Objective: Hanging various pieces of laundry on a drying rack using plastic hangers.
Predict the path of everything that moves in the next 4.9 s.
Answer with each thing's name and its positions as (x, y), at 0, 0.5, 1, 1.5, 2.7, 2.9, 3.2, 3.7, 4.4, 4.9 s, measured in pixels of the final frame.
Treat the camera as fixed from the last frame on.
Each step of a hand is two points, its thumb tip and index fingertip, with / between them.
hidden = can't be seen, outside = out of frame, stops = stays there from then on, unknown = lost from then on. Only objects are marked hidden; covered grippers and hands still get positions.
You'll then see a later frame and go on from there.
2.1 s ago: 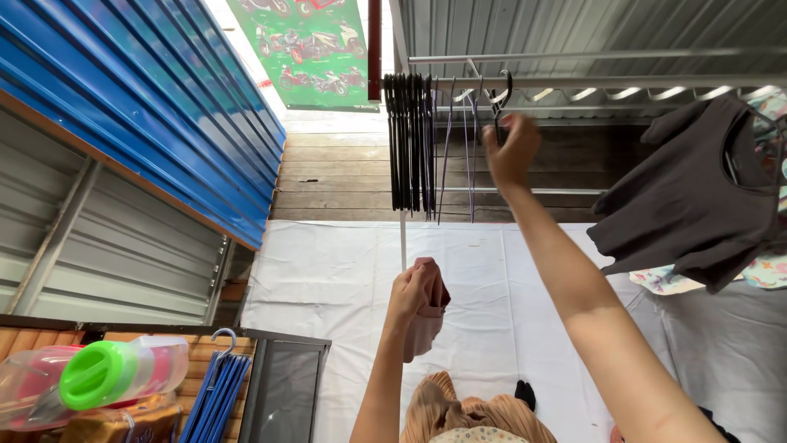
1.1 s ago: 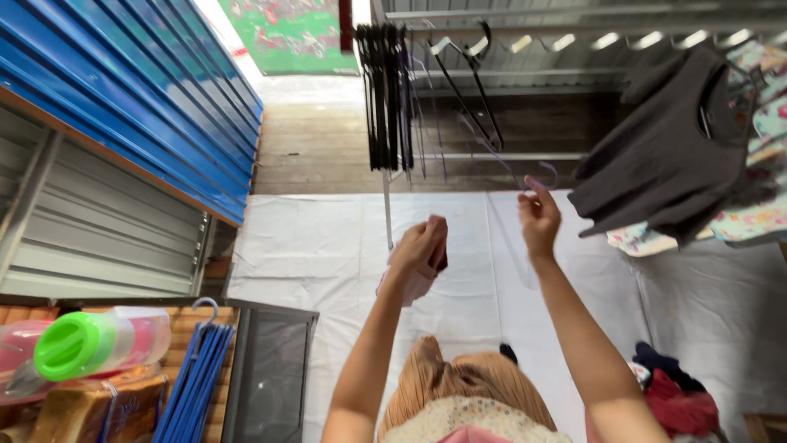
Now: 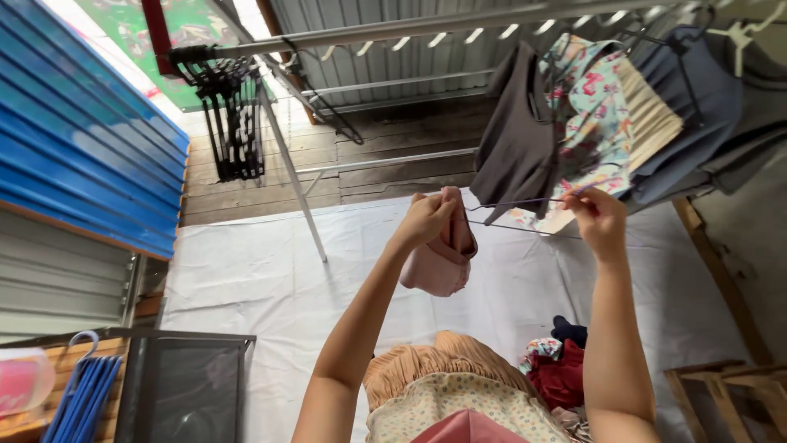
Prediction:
pink top: (443, 252) (488, 255) (496, 244) (458, 251) (404, 242) (400, 241) (400, 235) (422, 212) (444, 229) (454, 230)
thin purple hanger: (541, 212) (597, 204) (555, 213) (522, 217) (485, 174) (464, 180) (415, 192) (430, 171) (457, 200) (464, 196)
left hand: (455, 202)/(452, 213) (516, 191)/(508, 198) (536, 179)/(526, 191) (500, 198)/(491, 199) (425, 178)/(420, 189) (403, 182)/(399, 194) (360, 187)/(365, 185) (384, 167)/(384, 169) (413, 181)/(417, 173) (420, 187)/(428, 182)
right hand: (564, 194)/(565, 195) (622, 182)/(622, 181) (558, 197)/(557, 194) (543, 200)/(539, 201) (429, 236)/(435, 228) (448, 224)/(449, 209) (484, 212)/(484, 203) (504, 224)/(502, 203) (541, 214)/(534, 215) (515, 219)/(520, 202)

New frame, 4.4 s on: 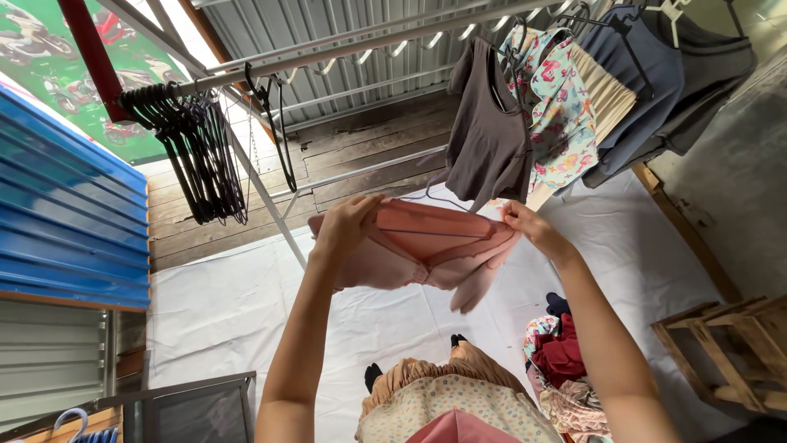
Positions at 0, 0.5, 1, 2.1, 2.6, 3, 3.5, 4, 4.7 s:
pink top: (421, 246) (430, 246) (446, 238) (465, 244) (459, 245) (457, 245) (477, 221) (479, 185) (451, 122)
thin purple hanger: (427, 217) (433, 213) (468, 205) (485, 207) (458, 212) (459, 202) (462, 194) (480, 156) (458, 95)
left hand: (380, 206)/(383, 198) (389, 211)/(395, 204) (360, 235)/(359, 205) (397, 195)/(402, 204) (398, 207)/(399, 207) (392, 206)/(394, 201) (471, 181)/(468, 173) (494, 155)/(486, 137) (457, 97)/(457, 78)
right hand: (509, 213)/(503, 215) (486, 223)/(487, 206) (536, 212)/(538, 211) (545, 214)/(545, 215) (528, 220)/(526, 208) (560, 209)/(549, 218) (553, 213)/(542, 223) (527, 225)/(525, 213) (466, 162)/(468, 154)

